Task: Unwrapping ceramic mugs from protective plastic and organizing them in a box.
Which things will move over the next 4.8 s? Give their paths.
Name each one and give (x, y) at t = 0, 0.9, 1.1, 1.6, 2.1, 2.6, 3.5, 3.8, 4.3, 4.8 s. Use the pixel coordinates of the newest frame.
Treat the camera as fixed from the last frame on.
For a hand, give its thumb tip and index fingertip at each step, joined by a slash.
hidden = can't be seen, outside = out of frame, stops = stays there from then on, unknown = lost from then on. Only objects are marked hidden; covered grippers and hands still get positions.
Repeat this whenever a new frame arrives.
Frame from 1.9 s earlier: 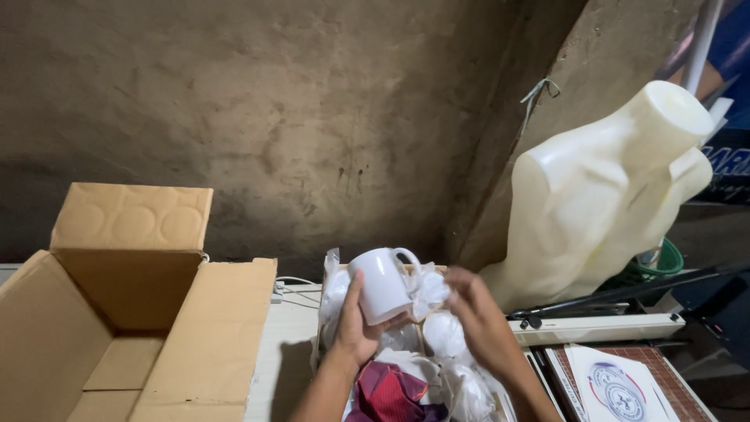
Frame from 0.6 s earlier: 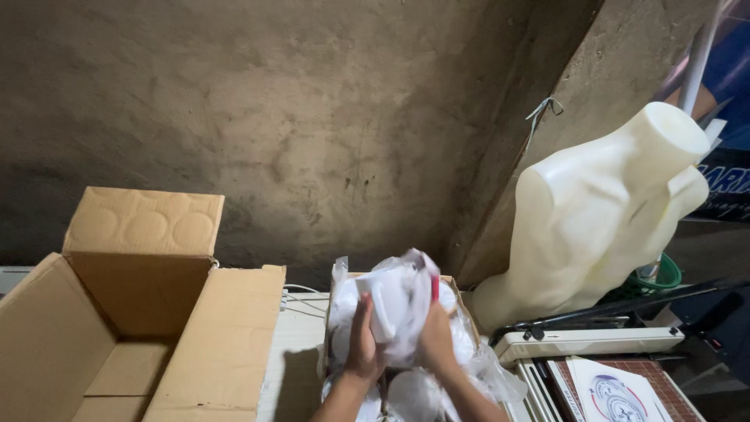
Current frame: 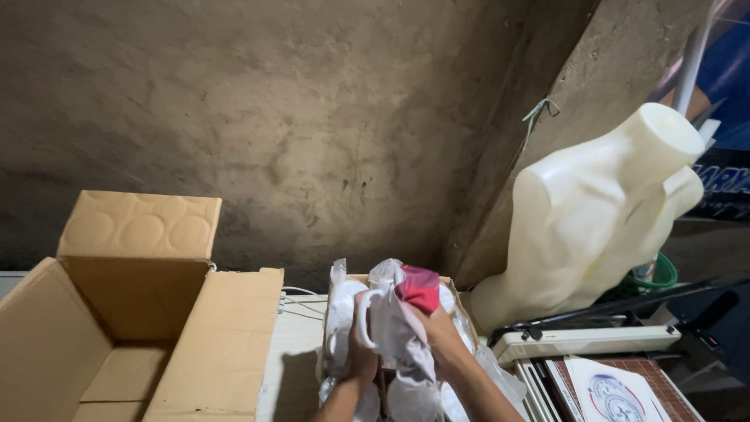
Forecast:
white ceramic mug: (382, 316) (409, 309) (408, 305) (401, 311) (393, 317) (399, 315) (409, 316) (399, 327) (404, 348) (413, 317)
white, red and purple cloth: (408, 316) (448, 308) (435, 304) (433, 340) (418, 322) (432, 338) (512, 177) (412, 301) (420, 347) (447, 306)
left hand: (365, 296)/(393, 293) (379, 299)/(387, 291) (382, 300)/(389, 291) (365, 298)/(382, 300) (375, 296)/(391, 305) (365, 299)/(379, 297) (376, 300)/(383, 302) (374, 301)/(380, 295) (405, 331)/(399, 336) (386, 303)/(400, 291)
right hand: (402, 296)/(398, 292) (434, 304)/(431, 281) (422, 321)/(436, 285) (430, 320)/(414, 315) (416, 307)/(414, 294) (432, 322)/(417, 318) (522, 171)/(525, 152) (428, 309)/(425, 267) (437, 390)/(427, 366) (407, 350)/(414, 315)

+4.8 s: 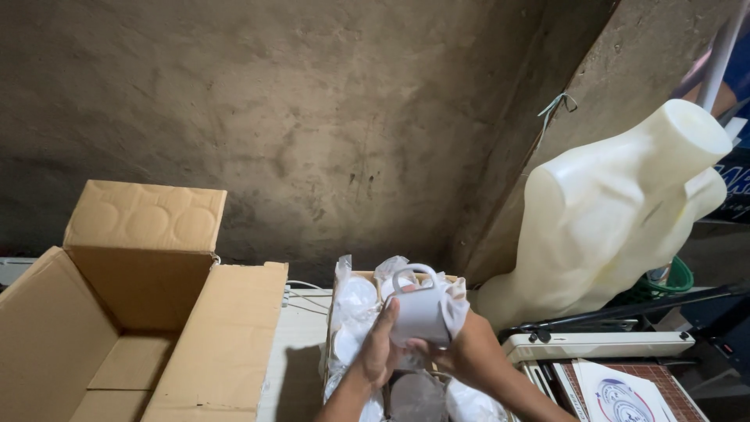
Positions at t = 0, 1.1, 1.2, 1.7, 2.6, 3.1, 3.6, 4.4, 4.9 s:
white ceramic mug: (418, 314) (416, 335) (417, 338) (400, 320) (404, 327) (409, 338) (422, 327) (400, 312) (400, 306)
white, red and purple cloth: (455, 305) (442, 347) (443, 346) (444, 329) (450, 339) (432, 375) (483, 307) (444, 279) (444, 343)
left hand: (391, 299)/(406, 287) (387, 314)/(407, 299) (390, 310)/(407, 300) (372, 300)/(385, 288) (391, 312)/(393, 294) (390, 306)/(401, 301) (405, 326)/(401, 296) (379, 305)/(404, 293) (360, 300)/(395, 295)
right hand: (411, 348)/(420, 313) (410, 393)/(405, 343) (418, 397)/(407, 355) (407, 341)/(421, 316) (420, 326)/(419, 327) (407, 381)/(408, 355) (440, 305)/(449, 299) (440, 282)/(417, 275) (429, 329)/(424, 321)

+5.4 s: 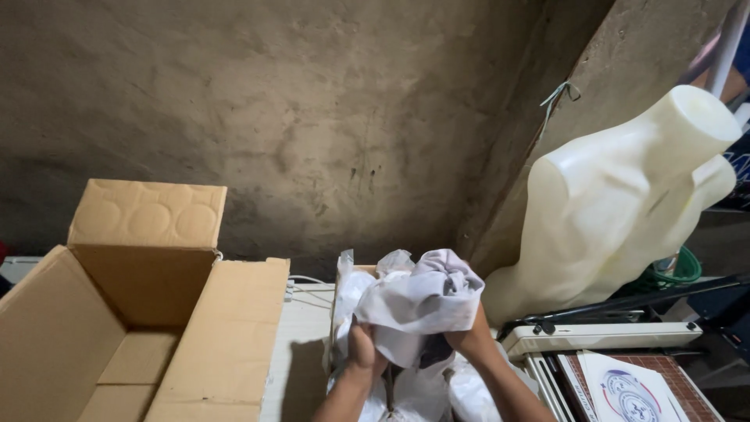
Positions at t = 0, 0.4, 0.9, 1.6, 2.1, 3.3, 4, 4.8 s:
white ceramic mug: (396, 334) (406, 331) (406, 339) (405, 370) (413, 320) (412, 323) (390, 297) (467, 276)
white, red and purple cloth: (428, 299) (479, 275) (448, 294) (446, 348) (455, 304) hidden (444, 333) (436, 342)
left hand: (375, 309)/(392, 297) (370, 292)/(397, 297) (376, 295)/(400, 297) (407, 324)/(426, 328) (383, 291)/(415, 288) (390, 305)/(405, 280) (349, 287)/(371, 272) (401, 340)/(405, 335)
right hand: (430, 301)/(433, 274) (483, 259)/(488, 242) (445, 294)/(450, 272) (449, 402)/(443, 395) (435, 360)/(428, 320) (417, 370)/(402, 326) (449, 328)/(458, 286) (506, 280)/(467, 268)

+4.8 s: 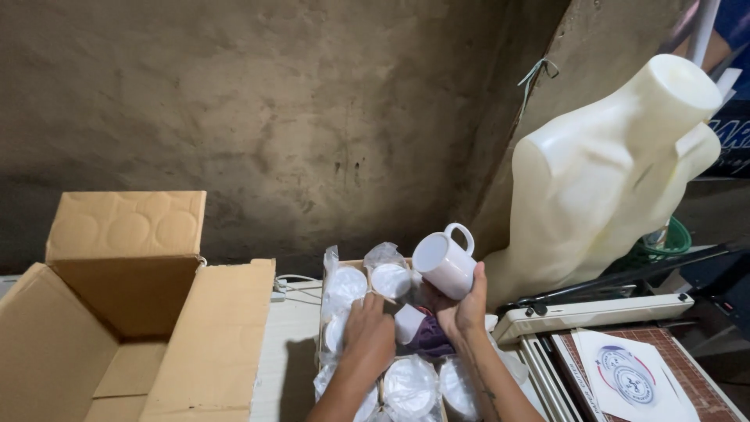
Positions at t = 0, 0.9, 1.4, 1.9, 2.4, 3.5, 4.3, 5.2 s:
white ceramic mug: (445, 264) (445, 262) (439, 269) (438, 263) (429, 289) (444, 264) (391, 291) (428, 261)
clear plastic bag: hidden (387, 295) (380, 276) (373, 258) (366, 269) (362, 270) (365, 290) (428, 254)
left hand: (383, 334)/(386, 328) (387, 294)/(391, 288) (389, 336)/(386, 336) (371, 263)/(360, 260) (376, 283)/(377, 268) (349, 284)/(340, 285) (349, 274)/(354, 277) (401, 293)/(393, 290)
right hand: (483, 264)/(446, 255) (486, 265)/(445, 255) (481, 267)/(443, 259) (479, 263)/(441, 255) (466, 268)/(418, 260) (479, 269)/(440, 256) (389, 304)/(421, 258) (457, 266)/(432, 256)

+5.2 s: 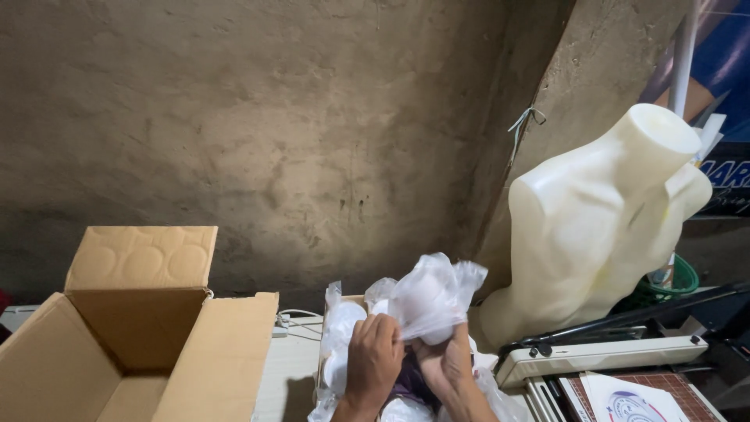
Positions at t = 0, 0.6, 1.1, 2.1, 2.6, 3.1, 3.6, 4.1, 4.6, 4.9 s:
white ceramic mug: (431, 302) (435, 293) (404, 322) (391, 339) (386, 323) (385, 324) (384, 334) (378, 333) (384, 333) (378, 329)
clear plastic bag: (431, 295) (423, 296) (406, 319) (395, 338) (384, 316) (381, 316) (387, 324) (377, 323) stops
left hand: (404, 335)/(396, 332) (420, 374)/(416, 365) (358, 315)/(368, 299) (343, 316)/(384, 303) (341, 322)/(380, 310) (343, 317)/(381, 299) (349, 317)/(396, 309) (348, 316)/(382, 300) (345, 317)/(386, 304) (336, 317)/(381, 304)
right hand: (460, 308)/(436, 297) (449, 319)/(431, 309) (426, 338)/(427, 310) (419, 304)/(418, 289) (413, 360)/(410, 328) (386, 349)/(397, 273) (406, 274)/(416, 271) (380, 329)/(382, 289) (403, 325)/(400, 316) (391, 350)/(394, 325)

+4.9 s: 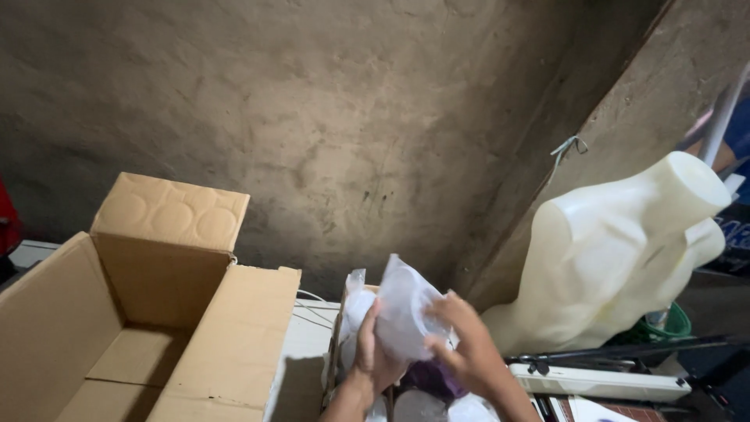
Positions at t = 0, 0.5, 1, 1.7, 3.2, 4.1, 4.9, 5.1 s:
white ceramic mug: (410, 318) (392, 306) (391, 302) (425, 322) (433, 354) stops
white, red and purple cloth: (431, 377) (434, 357) (452, 304) (476, 329) (455, 317) (448, 318) stops
clear plastic bag: (410, 311) (388, 301) (388, 297) (423, 315) (433, 354) stops
plastic-wrapped white mug: hidden hidden hidden hidden (369, 350) (380, 354) (384, 353) (391, 318)
left hand: (372, 299)/(414, 295) (354, 299)/(385, 286) (352, 304)/(363, 293) (421, 328)/(392, 286) (446, 376)/(434, 327) (392, 382)/(400, 333) (402, 374)/(402, 334) (405, 343)/(398, 301)
right hand: (428, 339)/(431, 316) (429, 346)/(438, 314) (467, 299)/(466, 289) (453, 301)/(429, 298) (468, 317)/(462, 312) stops

